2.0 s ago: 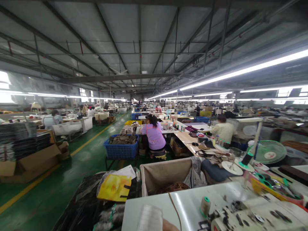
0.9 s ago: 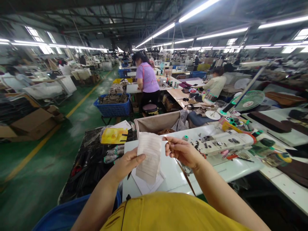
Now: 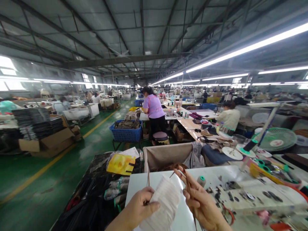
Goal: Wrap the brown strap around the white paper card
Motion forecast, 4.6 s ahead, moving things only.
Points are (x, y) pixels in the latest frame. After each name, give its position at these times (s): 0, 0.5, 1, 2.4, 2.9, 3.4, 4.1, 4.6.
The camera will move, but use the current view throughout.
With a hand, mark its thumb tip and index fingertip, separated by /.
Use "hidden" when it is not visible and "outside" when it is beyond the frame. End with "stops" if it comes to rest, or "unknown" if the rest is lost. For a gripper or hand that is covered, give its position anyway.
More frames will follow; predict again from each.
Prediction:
white paper card: (163, 204) (156, 208) (161, 220) (167, 202) (152, 206) (145, 195) (145, 197) (144, 197)
brown strap: (182, 175) (185, 172) (175, 178) (164, 190) (157, 187) (144, 172) (153, 190) (154, 203)
left hand: (159, 204)/(156, 211) (153, 206)/(158, 208) (157, 216)/(159, 219) (159, 208)/(156, 207) (148, 195)/(149, 200) (140, 185)/(143, 186) (140, 189)/(141, 195) (138, 187)/(140, 191)
right hand: (187, 187)/(182, 169) (191, 182)/(190, 163) (178, 192)/(177, 166) unknown

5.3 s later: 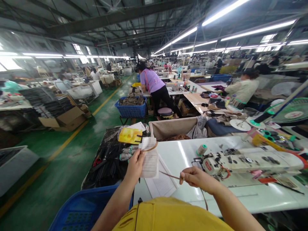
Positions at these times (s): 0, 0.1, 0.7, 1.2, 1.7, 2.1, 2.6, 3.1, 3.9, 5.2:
white paper card: (149, 158) (152, 160) (155, 161) (161, 170) (163, 175) (161, 171) (161, 168) (155, 166) (156, 157) (161, 164)
brown strap: (166, 173) (167, 180) (163, 164) (165, 168) (168, 168) (166, 171) (165, 172) (169, 164) (171, 166) (166, 159)
left hand: (144, 151)/(145, 154) (147, 153)/(148, 155) (149, 153)/(149, 158) (157, 162)/(158, 162) (162, 170)/(163, 165) (156, 163)/(158, 165) (154, 158)/(157, 163) (151, 156)/(153, 157) (151, 151)/(151, 152) (155, 154)/(155, 157)
right hand: (179, 172)/(180, 183) (177, 170)/(176, 175) (168, 165)/(169, 169) (174, 167)/(181, 175) (177, 167)/(183, 176) (176, 177)/(181, 183) (176, 182)/(175, 182) (183, 172)/(187, 181) (192, 171)/(196, 182) (172, 163)/(172, 167)

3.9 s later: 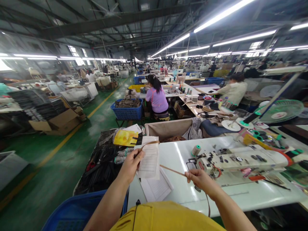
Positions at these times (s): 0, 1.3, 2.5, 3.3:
white paper card: (149, 158) (154, 165) (149, 161) (159, 171)
brown strap: (164, 167) (159, 160) (158, 153) (171, 155)
left hand: (144, 152)/(145, 153) (148, 155)/(149, 158) (143, 154)/(141, 158) (153, 160)/(149, 165)
right hand: (184, 171)/(189, 181) (165, 164)/(165, 167) (199, 156)/(198, 165) (184, 157)/(185, 140)

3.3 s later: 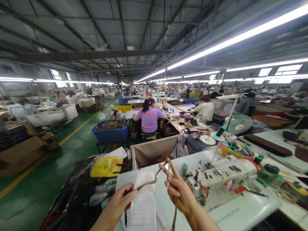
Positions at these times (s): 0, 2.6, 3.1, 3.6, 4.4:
white paper card: (143, 202) hidden hidden hidden (145, 212)
brown strap: (155, 179) hidden hidden (151, 177) (145, 182)
left hand: (137, 189)/(132, 197) (152, 192)/(146, 197) unknown
right hand: (168, 178)/(169, 159) (161, 179)/(155, 170) (158, 169)/(153, 160) (152, 199)/(151, 174) (157, 194)/(146, 174)

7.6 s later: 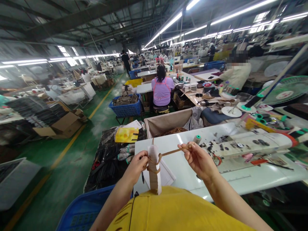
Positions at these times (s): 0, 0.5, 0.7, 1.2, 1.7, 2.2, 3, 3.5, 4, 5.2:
white paper card: (154, 169) (153, 171) (152, 171) (153, 161) (160, 161) (163, 164) (159, 156) (162, 165) (169, 175) (175, 179)
brown strap: (159, 159) (160, 166) (160, 164) (157, 162) (155, 157) (161, 158) (163, 158) (162, 161) (163, 165) (168, 169)
left hand: (149, 159)/(149, 158) (150, 160)/(151, 157) (149, 160)/(151, 157) (148, 154)/(149, 155) (149, 158)/(149, 153) (148, 159)/(151, 155) (148, 157)/(150, 155) (151, 157)/(153, 158) (166, 176)/(160, 161) (165, 171)/(164, 165)
right hand: (190, 145)/(189, 146) (172, 165)/(172, 164) (172, 164)/(173, 166) (170, 161)/(174, 161) (173, 156)/(174, 159) (179, 156)/(180, 158) (175, 155)/(175, 158) (169, 159)/(165, 158) (169, 158)/(165, 161) (174, 149)/(175, 148)

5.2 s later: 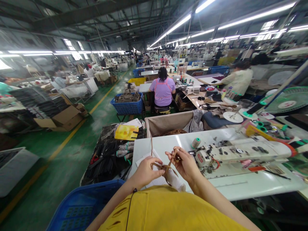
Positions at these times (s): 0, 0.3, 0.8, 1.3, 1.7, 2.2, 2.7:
white paper card: (173, 178) (176, 182) (172, 180) (170, 176) (162, 169) (161, 171) (161, 166)
brown strap: (167, 168) (168, 170) (171, 173) (171, 171) (167, 173) (163, 170) (164, 164)
left hand: (164, 170)/(163, 164) (169, 179)/(165, 166) (164, 179)/(169, 173) (169, 173)/(169, 174) (159, 166)/(160, 170) (154, 165)/(155, 166) (153, 166)/(160, 161)
right hand: (174, 149)/(175, 149) (173, 153)/(175, 151) (173, 151)/(175, 151) (170, 159)/(171, 158) (176, 153)/(178, 152) (186, 149)/(186, 149) (178, 151)/(176, 152)

